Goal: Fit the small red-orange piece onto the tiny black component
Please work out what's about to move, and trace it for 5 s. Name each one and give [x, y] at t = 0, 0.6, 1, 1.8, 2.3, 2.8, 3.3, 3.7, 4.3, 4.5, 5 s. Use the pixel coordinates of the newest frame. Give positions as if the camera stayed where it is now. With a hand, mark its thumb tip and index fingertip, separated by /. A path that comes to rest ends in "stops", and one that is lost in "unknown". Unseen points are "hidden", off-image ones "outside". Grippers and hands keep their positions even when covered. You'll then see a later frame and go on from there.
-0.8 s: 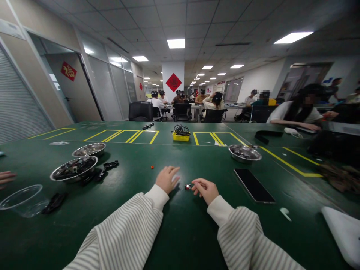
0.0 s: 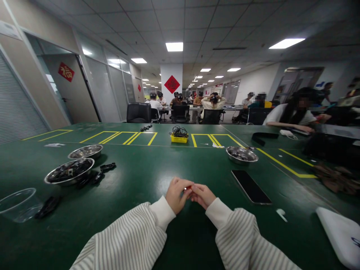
small red-orange piece: [175, 178] [195, 185] [192, 186] [191, 186] [176, 179] [162, 173] [148, 167] hidden hidden hidden [195, 179]
tiny black component: [185, 189] [187, 189] [187, 186] [187, 186] [182, 181] [185, 183] [188, 186] stops
left hand: [189, 190]/[193, 186] [187, 191]/[189, 189] [188, 188]/[190, 184] [188, 188]/[190, 184] [179, 182]/[182, 179] [142, 170]/[143, 168] [185, 187]/[189, 183] [157, 169]/[157, 165] [186, 186]/[192, 183] [188, 189]/[194, 185] [189, 193]/[192, 181]
right hand: [191, 187]/[186, 190] [192, 186]/[194, 183] [191, 190]/[190, 185] [192, 188]/[190, 185] [193, 187]/[191, 184] [194, 189]/[191, 188] [194, 185]/[191, 184] [195, 186]/[192, 185] [190, 188]/[188, 189] [189, 191]/[188, 188] [195, 184]/[195, 182]

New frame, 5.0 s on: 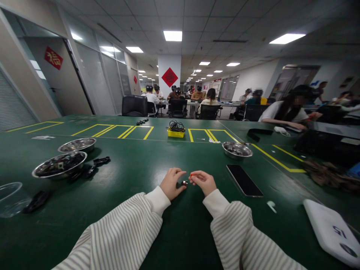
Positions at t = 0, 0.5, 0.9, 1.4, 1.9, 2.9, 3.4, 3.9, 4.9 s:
small red-orange piece: [191, 174] [188, 179] [190, 178] [187, 181] [173, 176] [142, 165] hidden hidden [188, 184]
left hand: [185, 187]/[188, 176] [182, 182]/[185, 179] [183, 182]/[185, 179] [184, 183]/[188, 179] [148, 166]/[151, 163] [180, 188]/[183, 180] [152, 166]/[151, 161] [145, 166]/[145, 166] [184, 189]/[186, 177]
right hand: [191, 178]/[191, 176] [189, 182]/[187, 179] [189, 182]/[187, 179] [189, 183]/[187, 181] [232, 174]/[238, 173] [248, 181]/[256, 178] [249, 189]/[258, 179] [255, 173]/[263, 169] [188, 188]/[188, 182]

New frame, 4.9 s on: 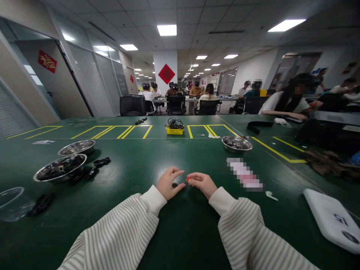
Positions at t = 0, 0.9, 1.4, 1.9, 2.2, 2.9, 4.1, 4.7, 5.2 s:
small red-orange piece: [188, 179] [189, 182] [188, 182] hidden hidden hidden [191, 183] [188, 158] [190, 167]
tiny black component: [175, 184] [181, 181] [183, 182] [184, 183] stops
left hand: [184, 185]/[185, 173] [184, 185]/[186, 181] [184, 184]/[187, 181] [163, 169]/[166, 164] [137, 166]/[140, 161] [154, 165]/[152, 158] [186, 186]/[189, 181] [185, 187]/[189, 183] [184, 187]/[189, 184]
right hand: [188, 183]/[188, 178] [189, 186]/[188, 182] [188, 186]/[188, 183] [190, 183]/[188, 178] [191, 183]/[188, 179] [193, 181]/[190, 179] [190, 184]/[191, 183] [191, 161]/[192, 157] [186, 168]/[186, 167]

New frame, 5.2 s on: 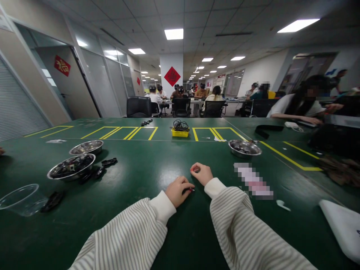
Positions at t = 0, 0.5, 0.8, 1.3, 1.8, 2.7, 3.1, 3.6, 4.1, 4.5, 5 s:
small red-orange piece: [196, 170] [195, 175] [195, 179] [195, 186] [194, 186] [193, 185] [192, 185] [174, 177] [160, 169] [151, 165] hidden
left hand: [190, 191]/[195, 188] [190, 192]/[195, 188] [189, 192]/[193, 189] [188, 189]/[191, 183] [189, 189]/[194, 185] [189, 189]/[191, 184] [190, 189]/[193, 185] [185, 185]/[190, 183] [150, 166]/[152, 161] [190, 190]/[195, 181] [154, 167]/[155, 166]
right hand: [192, 172]/[191, 171] [195, 188]/[199, 184] [195, 188]/[195, 187] [195, 189]/[193, 186] [194, 190]/[194, 186] [194, 190]/[193, 186] [194, 188]/[192, 185] [201, 181]/[198, 178] [200, 182]/[197, 180] [200, 183]/[196, 181] [199, 183]/[196, 183]

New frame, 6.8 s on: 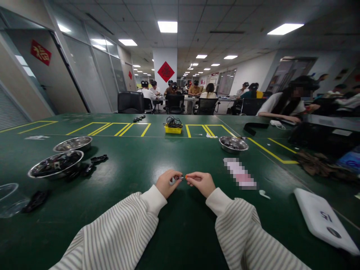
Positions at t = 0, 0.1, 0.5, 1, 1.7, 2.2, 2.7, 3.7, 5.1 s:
tiny black component: [179, 178] [180, 178] [180, 180] [180, 180] hidden hidden hidden [185, 184] [182, 179]
left hand: [180, 180]/[182, 176] [180, 180]/[182, 177] [181, 183]/[184, 179] [181, 184]/[186, 179] [182, 183]/[185, 179] [168, 171]/[171, 167] [148, 164]/[150, 155] [159, 166]/[159, 164] [184, 181]/[186, 177]

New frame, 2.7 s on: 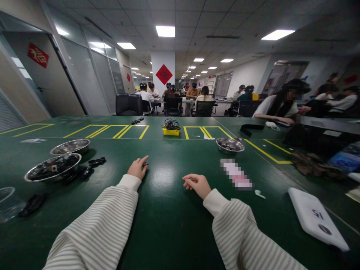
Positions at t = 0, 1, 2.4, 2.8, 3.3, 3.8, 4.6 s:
left hand: [146, 166]/[148, 157] [157, 169]/[157, 167] [182, 183]/[183, 179] [181, 183]/[183, 179] [181, 183]/[183, 178] [181, 183]/[184, 177] [182, 185]/[185, 181]

